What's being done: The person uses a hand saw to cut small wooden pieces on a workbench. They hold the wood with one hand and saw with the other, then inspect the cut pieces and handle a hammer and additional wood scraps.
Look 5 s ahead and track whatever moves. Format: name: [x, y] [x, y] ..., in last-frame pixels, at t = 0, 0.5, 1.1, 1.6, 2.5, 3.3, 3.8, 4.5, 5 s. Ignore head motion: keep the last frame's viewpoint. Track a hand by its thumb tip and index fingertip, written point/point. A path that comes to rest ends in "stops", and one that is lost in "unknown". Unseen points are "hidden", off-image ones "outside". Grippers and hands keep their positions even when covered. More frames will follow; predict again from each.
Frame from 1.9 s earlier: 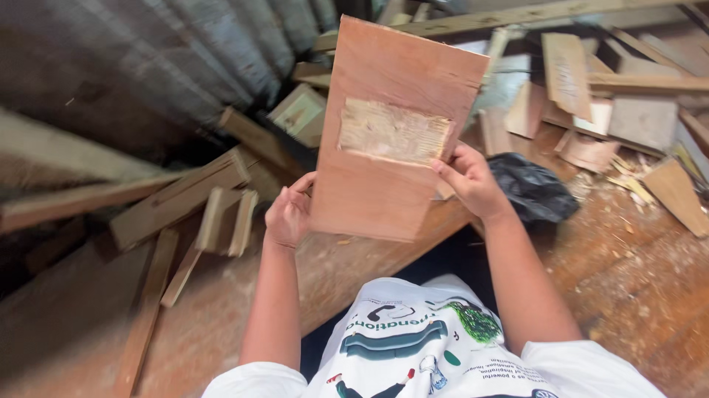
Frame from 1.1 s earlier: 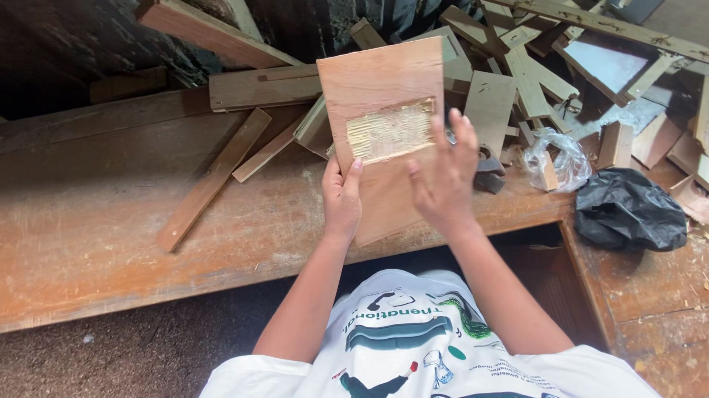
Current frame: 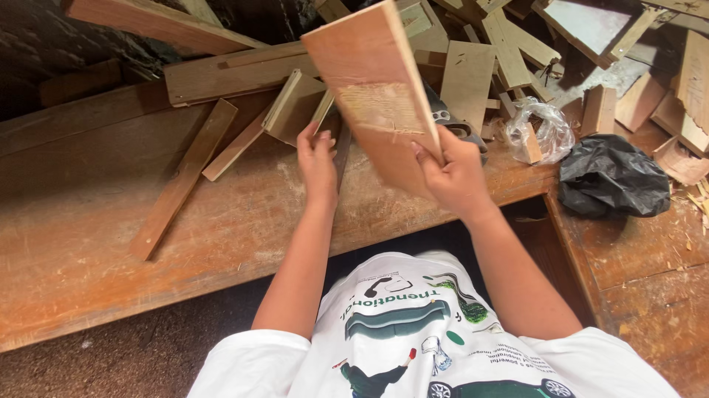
plywood board with chiseled rectangular patch: [379, 105] [378, 102] [395, 86] [355, 102] [335, 125] [385, 121] [386, 137] [394, 112] [362, 171]
left hand: [325, 135]/[320, 124] [333, 148]/[337, 143] [335, 148]/[340, 144] [360, 152]/[368, 141] [291, 140]/[309, 122] [336, 146]/[316, 121] [342, 156]/[328, 124] [346, 160]/[330, 116] [358, 198]/[324, 175]
right hand: [416, 151]/[417, 134] [403, 145]/[404, 128] [414, 138]/[417, 124] [369, 189]/[370, 153] [377, 180]/[404, 119] [413, 169]/[408, 151] [419, 157]/[416, 151] [432, 148]/[431, 137] [402, 183]/[418, 162]

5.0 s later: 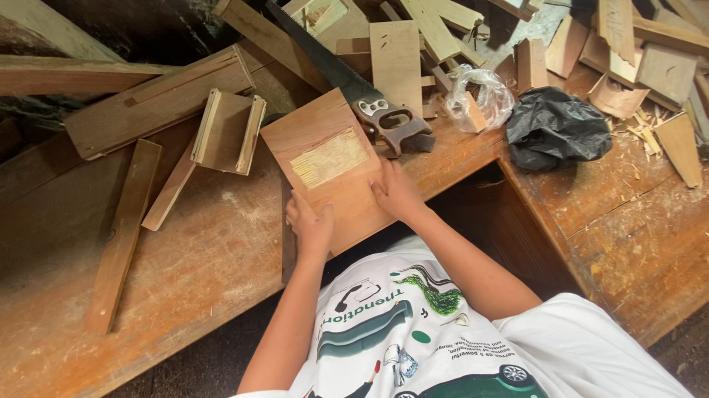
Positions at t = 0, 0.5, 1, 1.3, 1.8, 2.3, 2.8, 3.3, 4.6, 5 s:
plywood board with chiseled rectangular patch: [332, 171] [336, 184] [345, 180] [304, 188] [302, 184] [331, 159] stops
thin pale veneer sheet: [566, 45] [566, 45] [566, 45] [566, 45] [566, 45] [566, 45] [566, 45] [640, 23] [643, 31] [628, 51]
claw hammer with wooden handle: [288, 221] [288, 221] [267, 180] [221, 192] [228, 190] stops
left hand: [330, 207]/[291, 192] [341, 203]/[328, 173] [267, 216]/[254, 195] [231, 193]/[220, 183] [323, 189]/[313, 164] [383, 139]/[390, 132] [546, 98]/[555, 95] [554, 105]/[557, 104] [600, 23]/[609, 46] [593, 50]/[591, 51]
right hand: [370, 181]/[381, 156] [375, 185]/[379, 175] [387, 176]/[384, 174] [345, 180]/[347, 179] [374, 178]/[376, 170] [481, 131]/[482, 128] [621, 69]/[621, 77] [595, 57]/[617, 67] [650, 71]/[654, 58] [623, 74]/[627, 74]

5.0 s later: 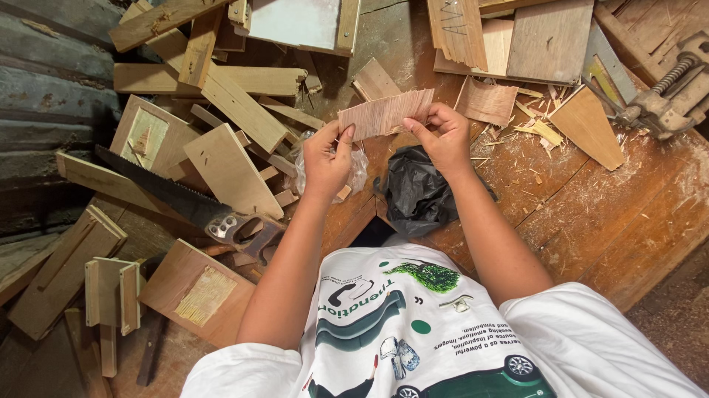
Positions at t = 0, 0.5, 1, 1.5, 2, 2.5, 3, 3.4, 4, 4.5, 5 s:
thin pale veneer sheet: [385, 114] [355, 131] [273, 138] [253, 150] [284, 144] [357, 41] [370, 51] stops
tapered plywood piece: [586, 126] [586, 126] [586, 126] [586, 126] [586, 126] [586, 126] [586, 126] [586, 126] [586, 126] [573, 134] [557, 124]
left hand: [350, 129]/[353, 125] [313, 163]/[309, 162] [209, 191]/[200, 173] [180, 211]/[163, 196] [227, 187]/[230, 180] [282, 180]/[292, 175] [302, 178]/[309, 175] [338, 169]/[343, 165] [430, 154]/[432, 153] [458, 160]/[459, 159] [541, 170]/[540, 154]
right hand: [406, 122]/[412, 118] [362, 142]/[365, 136] [277, 152]/[266, 145] [253, 160]/[238, 147] [297, 143]/[311, 152] [382, 87]/[375, 102] [372, 128]/[374, 128] [419, 117]/[423, 119] [558, 132]/[571, 130] [570, 151]/[603, 152] [603, 164]/[573, 140]

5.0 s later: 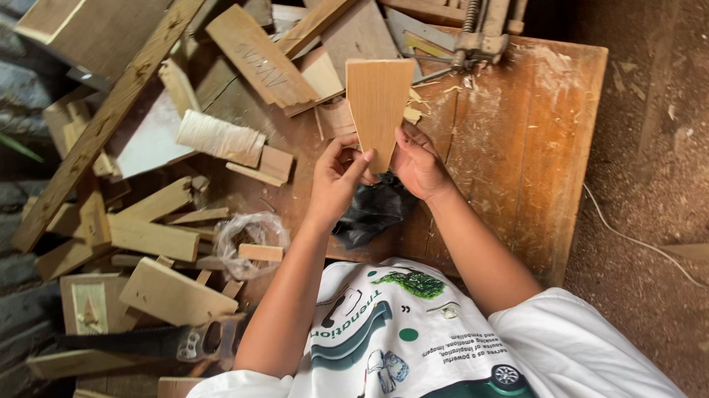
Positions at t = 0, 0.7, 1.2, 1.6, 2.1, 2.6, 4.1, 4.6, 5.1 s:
tapered plywood piece: [378, 108] [151, 371] outside outside outside outside outside outside outside
left hand: [369, 157]/[366, 143] [106, 349]/[110, 327] outside outside outside outside outside outside outside
right hand: [405, 131]/[381, 121] [228, 328]/[224, 324] [204, 386]/[203, 374] outside outside outside/[178, 395] [258, 331]/[255, 322] [255, 376]/[246, 345] [246, 392]/[248, 359]

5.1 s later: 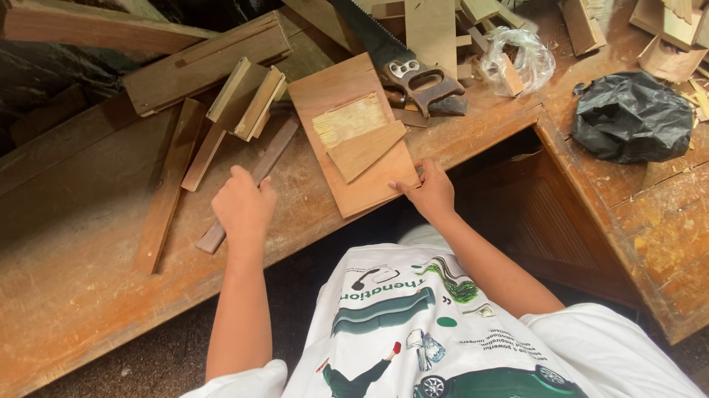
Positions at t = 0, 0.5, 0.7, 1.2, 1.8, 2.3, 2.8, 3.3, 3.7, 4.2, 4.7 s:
plywood board with chiseled rectangular patch: [354, 134] [334, 172] [335, 171] [350, 161] [342, 139] stops
tapered plywood piece: [364, 151] [364, 151] [364, 151] [364, 151] [364, 151] [364, 151] [354, 151] [374, 167] [369, 173] [361, 171] [344, 139]
claw hammer with wooden handle: [263, 169] [197, 210] [160, 226] [157, 230] [326, 155] [430, 113] [438, 180] [441, 185] [449, 172] [407, 140] [337, 91]
left hand: [267, 180]/[246, 184] [213, 218]/[192, 221] [166, 242]/[141, 249] [149, 265]/[126, 263] [326, 199]/[323, 201] [405, 185]/[404, 169] [368, 169]/[334, 158] [355, 158]/[334, 133] [356, 163]/[342, 136] [350, 163]/[347, 131] [351, 164]/[350, 136]
right hand: [392, 186]/[417, 170] [388, 186]/[418, 184] [390, 185]/[419, 184] [408, 170]/[434, 179] [395, 178]/[397, 179] [418, 123]/[420, 121] [436, 200]/[442, 196] [436, 199]/[442, 193] [432, 175]/[432, 158] [405, 148]/[407, 129] [343, 105]/[348, 96]

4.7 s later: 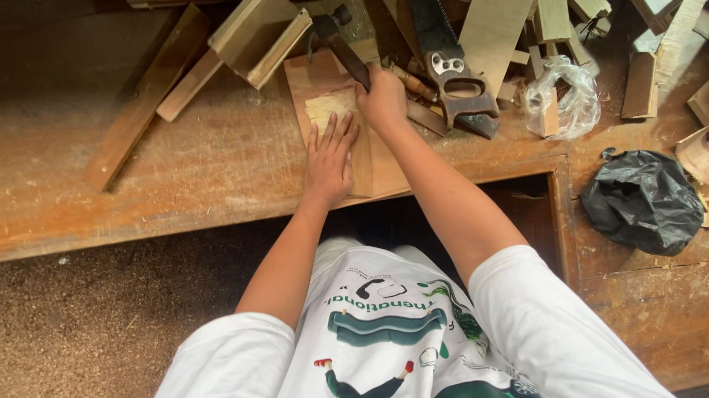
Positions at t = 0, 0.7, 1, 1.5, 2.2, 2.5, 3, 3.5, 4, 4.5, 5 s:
tapered plywood piece: [356, 158] [379, 143] [365, 160] [353, 177] [348, 176] [351, 171] [351, 172] [350, 174] [358, 168] [366, 164] [366, 168]
claw hammer with wooden handle: [360, 72] [368, 101] stops
hand saw: [441, 50] [425, 50] [431, 53] [385, 117] [357, 150] [357, 163] [359, 166] [360, 170] stops
left hand: [346, 157]/[355, 126] [343, 158]/[356, 127] [342, 156]/[353, 123] [341, 153]/[337, 121] [334, 159]/[329, 123] [333, 157]/[329, 120] [334, 155]/[336, 118] stops
right hand: [359, 86]/[368, 77] [415, 79]/[452, 51] [435, 105]/[465, 70] [417, 196]/[411, 189] [389, 243]/[387, 216] [383, 249]/[385, 222] [382, 252]/[386, 223] [379, 252]/[382, 224] [384, 249]/[386, 222] stops

